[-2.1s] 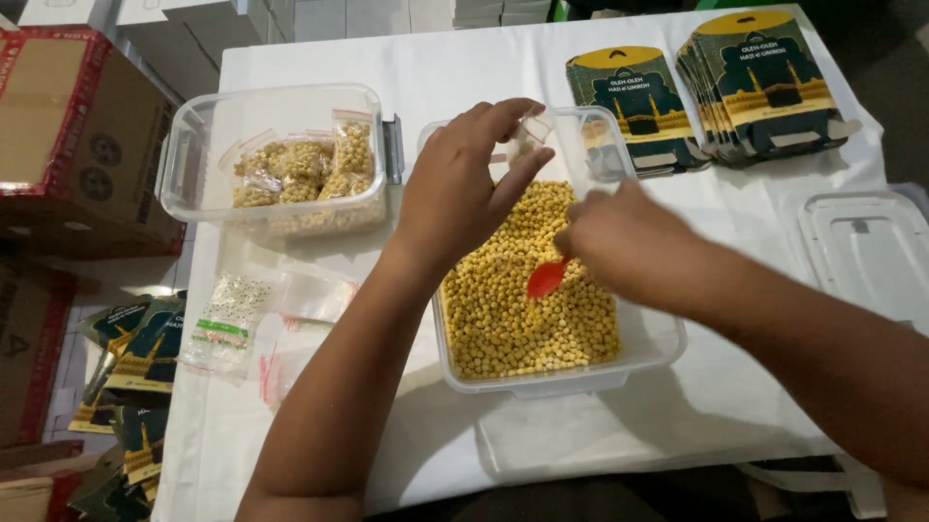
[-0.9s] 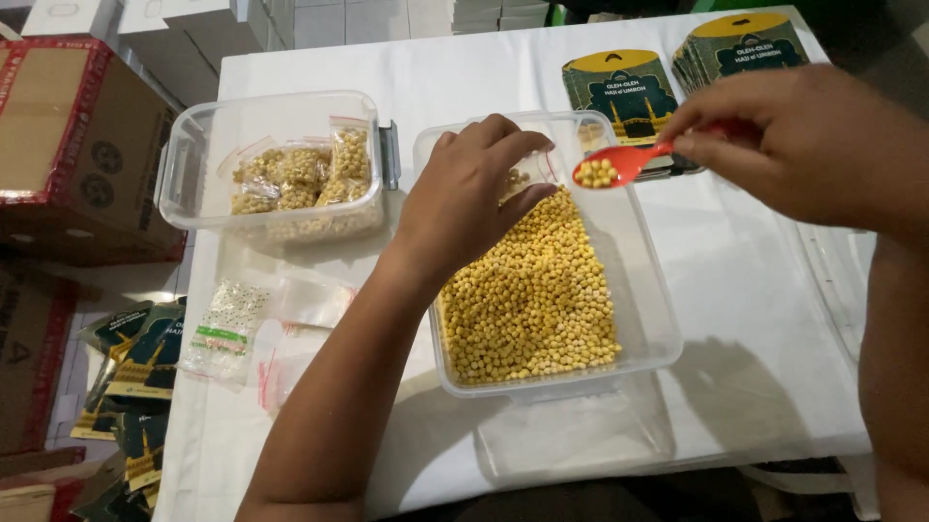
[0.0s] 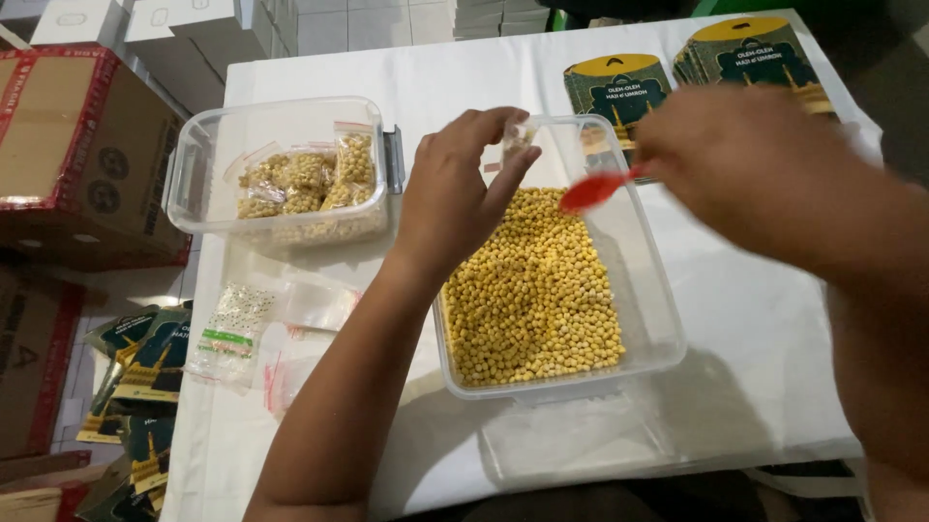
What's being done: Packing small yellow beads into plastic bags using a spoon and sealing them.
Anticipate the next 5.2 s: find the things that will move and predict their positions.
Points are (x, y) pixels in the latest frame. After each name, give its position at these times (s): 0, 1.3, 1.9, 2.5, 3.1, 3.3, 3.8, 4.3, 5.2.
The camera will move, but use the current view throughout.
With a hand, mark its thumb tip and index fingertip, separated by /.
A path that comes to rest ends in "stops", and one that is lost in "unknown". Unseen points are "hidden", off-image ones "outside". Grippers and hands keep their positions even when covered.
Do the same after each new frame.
red plastic spoon: (604, 186) (602, 222) (625, 146) (629, 141) (626, 111) (584, 223) (543, 288) (602, 222) (599, 172)
small clear zip bag: (517, 141) (519, 166) (533, 188) (535, 178) (530, 159) (525, 152) (515, 140) (526, 165) (524, 157)
left hand: (536, 152)/(524, 123) (551, 176)/(538, 134) (563, 207)/(552, 159) (559, 193)/(552, 155) (550, 179)/(540, 151) (544, 162)/(530, 139) (538, 148)/(525, 122) (554, 175)/(541, 140) (553, 169)/(530, 141)
right hand: (651, 160)/(649, 173) (636, 204)/(634, 206) (669, 129)/(676, 126) (676, 127)/(685, 128) (689, 86)/(721, 132) (621, 197)/(626, 216) (569, 270)/(571, 277) (638, 206)/(645, 208) (645, 153)/(667, 179)

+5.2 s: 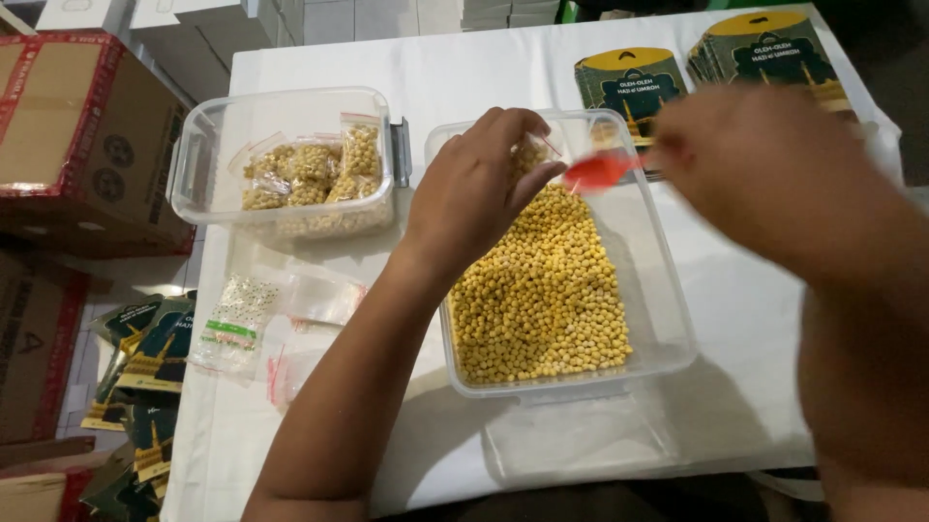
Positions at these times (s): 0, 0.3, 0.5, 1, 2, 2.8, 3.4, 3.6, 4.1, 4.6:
red plastic spoon: (610, 170) (548, 311) stops
small clear zip bag: (533, 154) (525, 157) (523, 155) (544, 155) (549, 157) (537, 157) (430, 84) (317, 97) (336, 175) (336, 175)
left hand: (563, 167)/(539, 137) (570, 177)/(523, 140) (571, 173)/(523, 129) (536, 130)/(526, 134) (537, 138)/(529, 143) (522, 133)/(522, 137) (442, 104)/(392, 29) (330, 99)/(274, 46) (367, 193)/(348, 188) (313, 417)/(317, 381)
right hand: (657, 151)/(679, 179) (574, 200)/(565, 192) (559, 153)/(558, 151) (566, 128)/(568, 130) (565, 127)/(562, 133) (570, 131)/(570, 138) (568, 108)/(549, 121) (550, 129)/(536, 137) (539, 137)/(527, 156) (546, 139)/(536, 156)

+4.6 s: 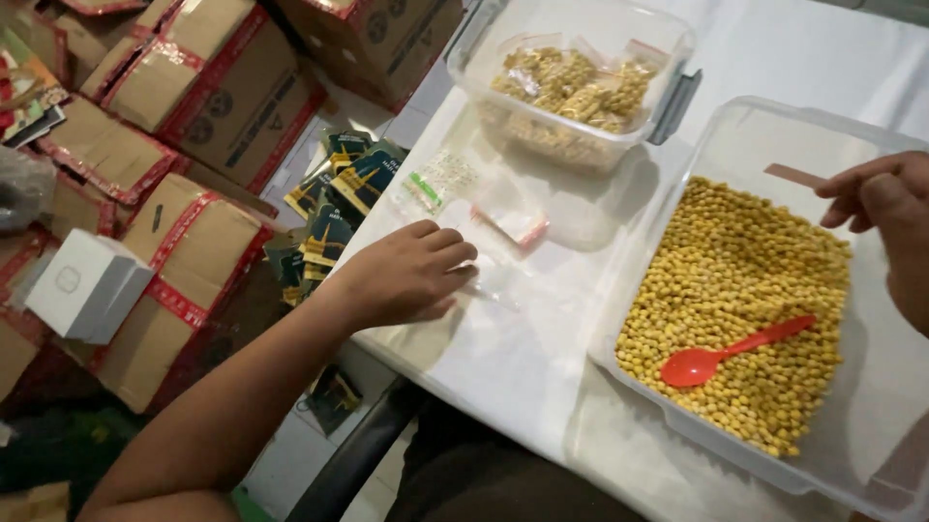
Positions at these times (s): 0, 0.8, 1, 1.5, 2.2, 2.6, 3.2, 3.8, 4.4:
small clear zip bag: (476, 284) (496, 202) (683, 177) outside outside outside outside outside outside
left hand: (453, 296)/(473, 271) (522, 192)/(519, 187) (668, 202)/(704, 150) outside outside outside/(917, 190) outside outside outside
right hand: (871, 171)/(831, 184) (875, 177)/(848, 182) (880, 215)/(889, 191) (900, 224)/(917, 228) outside (927, 191)/(919, 195) outside outside outside

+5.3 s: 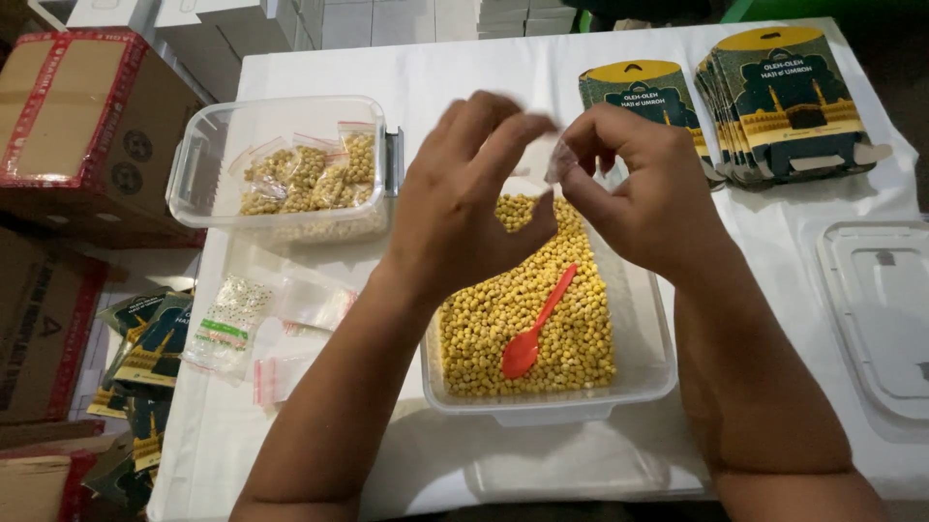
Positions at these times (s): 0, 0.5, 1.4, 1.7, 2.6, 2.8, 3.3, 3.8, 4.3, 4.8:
red plastic spoon: (536, 328) (536, 328) (536, 328) (536, 328) (496, 294) (498, 324) (556, 270) (640, 186) (624, 174) (545, 269)
small clear zip bag: (552, 160) (559, 167) (557, 176) (522, 163) (516, 169) (513, 169) (515, 174) (537, 200) (539, 202) (517, 161)
left hand: (548, 188)/(549, 137) (571, 186)/(571, 133) (566, 189)/(568, 157) (547, 182)/(539, 136) (537, 184)/(524, 142) (539, 184)/(525, 141) (543, 191)/(530, 151) (561, 225)/(557, 181) (567, 227)/(561, 181) (542, 175)/(527, 130)
right hand: (559, 162)/(568, 171) (563, 157)/(580, 175) (558, 165)/(572, 148) (600, 184)/(597, 188) (549, 284)/(529, 285) (520, 309)/(526, 319) (581, 262)/(594, 271) (685, 181)/(682, 165) (663, 155)/(686, 163) (575, 266)/(560, 257)

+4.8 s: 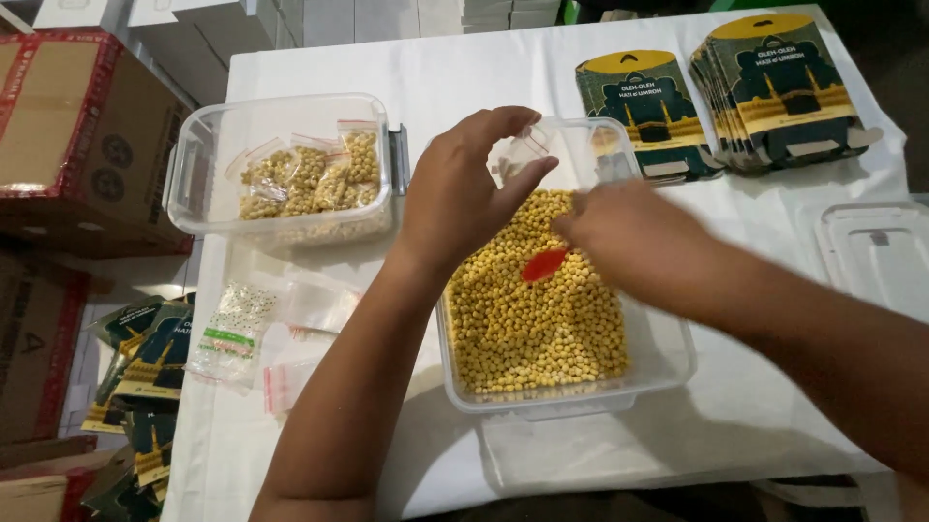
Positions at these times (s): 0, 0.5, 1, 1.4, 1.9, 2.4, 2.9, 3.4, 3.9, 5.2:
red plastic spoon: (553, 260) (552, 281) (638, 181) (639, 165) (648, 143) (519, 300) (562, 273) (647, 157) (632, 166) (592, 265)
small clear zip bag: (524, 152) (521, 154) (539, 181) (546, 189) (539, 184) (535, 166) (529, 163) (546, 183) (547, 194) (523, 163)
left hand: (550, 165)/(533, 121) (552, 171)/(536, 123) (567, 199)/(560, 155) (575, 213)/(565, 162) (574, 204)/(561, 154) (554, 183)/(545, 134) (559, 174)/(542, 135) (574, 205)/(570, 161) (579, 218)/(568, 165) (563, 175)/(549, 136)
right hand: (582, 256)/(566, 247) (577, 262)/(573, 276) (675, 169)/(665, 166) (687, 150)/(678, 148) (707, 157)/(701, 144) (542, 282)/(543, 291) (592, 257)/(590, 268) (690, 145)/(687, 141) (681, 144)/(681, 160) (617, 251)/(612, 258)

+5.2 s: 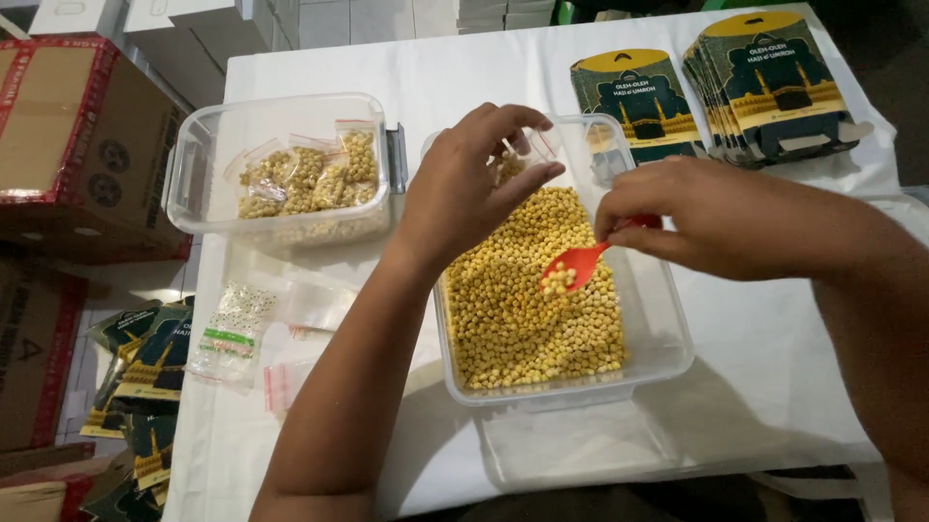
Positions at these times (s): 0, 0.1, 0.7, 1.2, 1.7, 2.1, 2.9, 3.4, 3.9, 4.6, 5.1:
red plastic spoon: (589, 258) (601, 245) (628, 143) (590, 218) (551, 299) (603, 237) (550, 285) (634, 213) (633, 153) (630, 152) (625, 149)
small clear zip bag: (520, 158) (526, 165) (536, 177) (536, 156) (536, 142) (524, 161) (523, 164) (533, 176) (540, 181) stops
left hand: (559, 170)/(544, 131) (564, 178)/(552, 140) (571, 205)/(558, 156) (554, 177)/(546, 138) (552, 164)/(539, 123) (563, 174)/(548, 132) (559, 178)/(547, 134) (567, 199)/(555, 154) (573, 209)/(562, 157) stops
right hand: (613, 244)/(608, 251) (633, 227)/(625, 236) (673, 124)/(678, 127) (619, 196)/(623, 214) (577, 283)/(573, 298) (631, 229)/(630, 238) (571, 266)/(569, 284) (669, 198)/(662, 201) (668, 135)/(676, 140) (669, 136)/(677, 137) (668, 144)/(691, 148)

